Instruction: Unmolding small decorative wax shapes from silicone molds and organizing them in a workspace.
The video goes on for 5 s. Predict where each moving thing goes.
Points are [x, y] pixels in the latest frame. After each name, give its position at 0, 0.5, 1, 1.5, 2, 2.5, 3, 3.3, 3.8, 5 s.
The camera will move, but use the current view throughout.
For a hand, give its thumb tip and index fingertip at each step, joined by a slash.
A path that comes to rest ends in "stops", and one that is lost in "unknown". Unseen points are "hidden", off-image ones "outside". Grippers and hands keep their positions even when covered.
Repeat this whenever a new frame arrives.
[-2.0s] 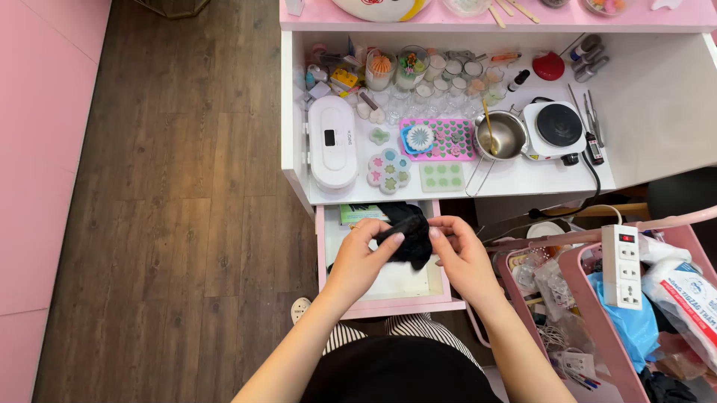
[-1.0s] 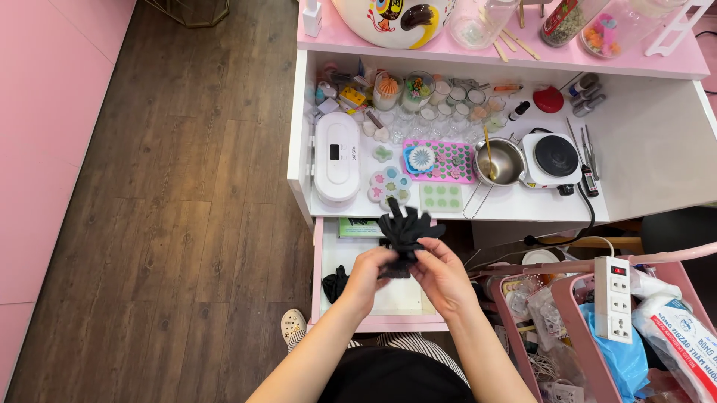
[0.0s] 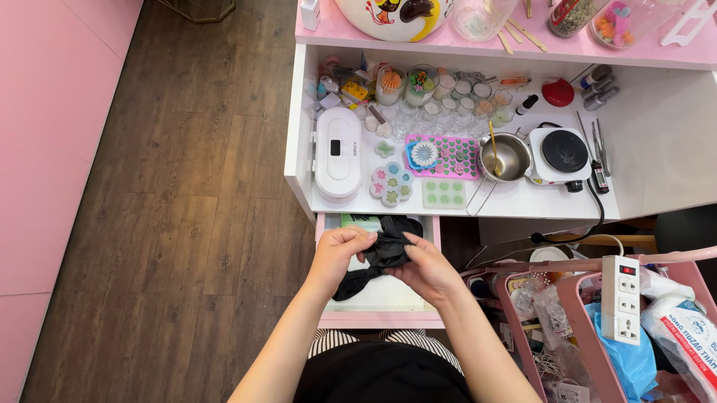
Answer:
black disposable glove: [388, 249] [409, 271] [407, 276] [422, 284] [411, 276] [407, 255] [421, 252] [402, 247] [411, 286] [415, 232]
left hand: [372, 237]/[365, 253] [390, 240]/[395, 245] [409, 265]/[400, 264] [408, 269]/[401, 264] [401, 269]/[393, 259] [391, 267]/[385, 258] [404, 275]/[401, 267] [428, 275]/[410, 200] [428, 253]/[429, 231] [410, 223]/[404, 220]
right hand: [402, 248]/[389, 234] [431, 255]/[411, 241] [422, 264]/[418, 265] [426, 264]/[429, 259] [424, 277]/[423, 271] [429, 277]/[426, 267] [414, 287]/[438, 213] [402, 239]/[402, 235] [409, 214]/[416, 226] [431, 227]/[428, 213]

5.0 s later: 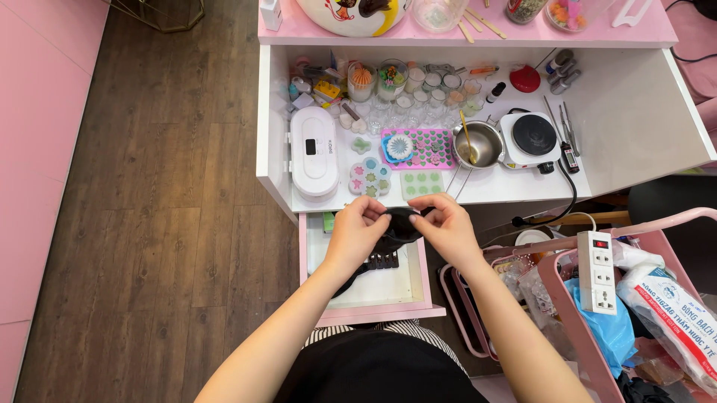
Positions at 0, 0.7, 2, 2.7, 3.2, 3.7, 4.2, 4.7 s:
black disposable glove: [397, 227] [423, 261] [395, 236] [402, 248] [415, 277] [414, 257] [430, 217] [453, 250]
black disposable glove: [346, 283] [346, 283] [346, 283] [346, 283] [346, 283] [346, 283] [346, 283] [336, 264]
left hand: [390, 218]/[385, 216] [429, 286]/[413, 221] [393, 235]/[386, 229] [432, 296]/[431, 291] [369, 220]/[362, 211] [353, 198]/[354, 206] [433, 285]/[425, 281] [346, 291]/[344, 279]
right hand: [411, 221]/[408, 207] [486, 198]/[466, 218] [433, 250]/[422, 239] [400, 247]/[389, 234] [382, 257]/[367, 231] [373, 248]/[347, 213] [463, 179]/[427, 141] [459, 214]/[443, 197]

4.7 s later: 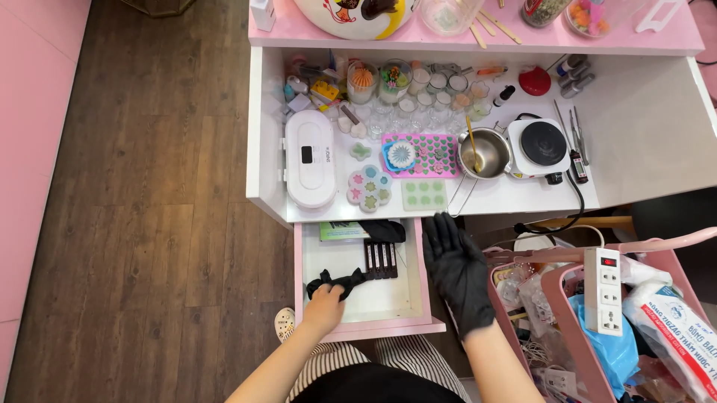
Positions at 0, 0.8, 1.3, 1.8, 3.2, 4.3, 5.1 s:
black disposable glove: [457, 272] [447, 302] [450, 267] [467, 266] [428, 302] [435, 309] [440, 293]
black disposable glove: [333, 283] [342, 283] [379, 266] [392, 314] [381, 301] [390, 286] [397, 290]
left hand: [342, 304]/[341, 291] [345, 306]/[335, 302] [362, 262]/[362, 258] [386, 284]/[382, 288] [367, 270]/[352, 268] [368, 271]/[376, 256] [374, 282]/[390, 251]
right hand: [465, 234]/[449, 214] [437, 266]/[414, 259] [402, 252]/[392, 220] [410, 253]/[403, 251] [386, 273]/[386, 267] [390, 284]/[397, 265] [404, 261]/[410, 255]

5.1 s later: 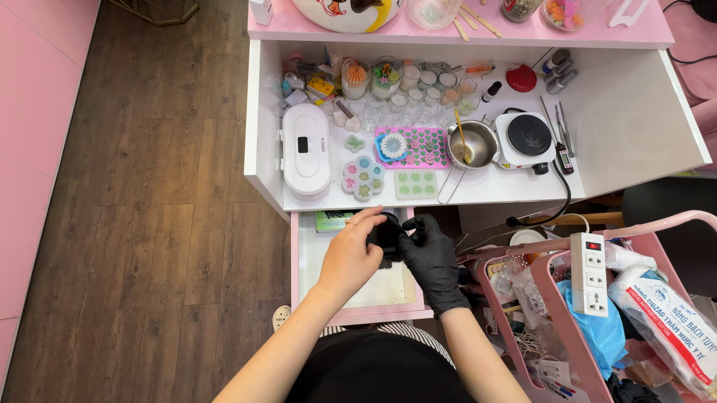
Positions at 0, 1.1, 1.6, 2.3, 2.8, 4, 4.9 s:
black disposable glove: [432, 262] [452, 271] [452, 251] [438, 236] [446, 219] [447, 245] [430, 271]
black disposable glove: [387, 236] [392, 228] [396, 257] [407, 299] [394, 246] [392, 233] [385, 249]
left hand: [370, 247]/[384, 220] [380, 236]/[393, 214] [400, 219]/[391, 204] [417, 242]/[422, 228] [402, 234]/[401, 253] [405, 248]/[398, 204] [378, 242]/[379, 233]
right hand: [398, 233]/[404, 228] [400, 263]/[404, 243] [408, 229]/[409, 220] [392, 216]/[418, 223] [401, 194]/[417, 200] [401, 220]/[402, 221] [400, 243]/[394, 239]

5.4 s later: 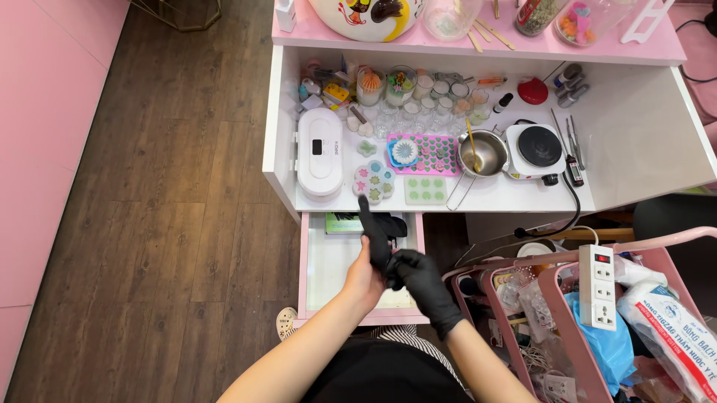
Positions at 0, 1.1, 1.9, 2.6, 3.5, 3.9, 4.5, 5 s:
black disposable glove: [426, 288] [444, 270] [423, 270] [413, 289] [401, 288] [430, 265] [393, 248] [406, 232]
black disposable glove: [378, 244] [394, 233] [391, 252] [374, 229] [358, 225] [361, 243] [359, 180] [342, 160]
left hand: [366, 237]/[392, 243] [392, 248]/[383, 235] [389, 295]/[387, 294] [367, 212]/[376, 197] [350, 197]/[380, 180] [373, 207]/[403, 230] [346, 147]/[368, 133] [296, 132]/[320, 88]
right hand: [396, 266]/[390, 264] [408, 239]/[396, 238] [385, 248]/[386, 248] [383, 260]/[383, 265] [368, 264]/[366, 261] [409, 228]/[400, 231] [356, 229]/[360, 214] [368, 207]/[383, 206]

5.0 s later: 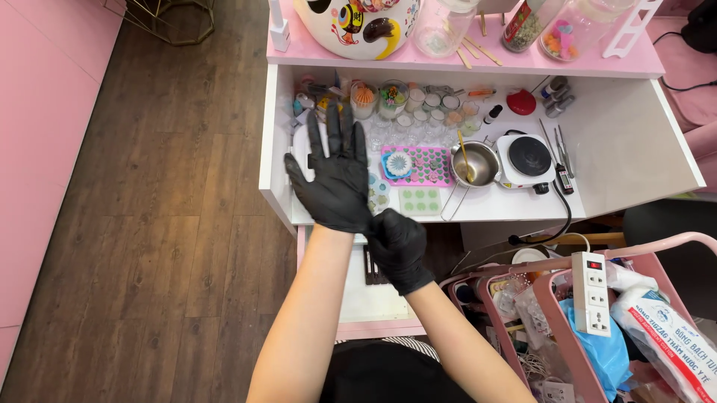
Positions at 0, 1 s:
black disposable glove: [399, 249] [403, 293]
black disposable glove: [334, 179] [333, 213]
left hand: [288, 153]/[311, 110] [345, 178]/[356, 172]
right hand: [361, 225]/[376, 223] [354, 287]/[360, 284]

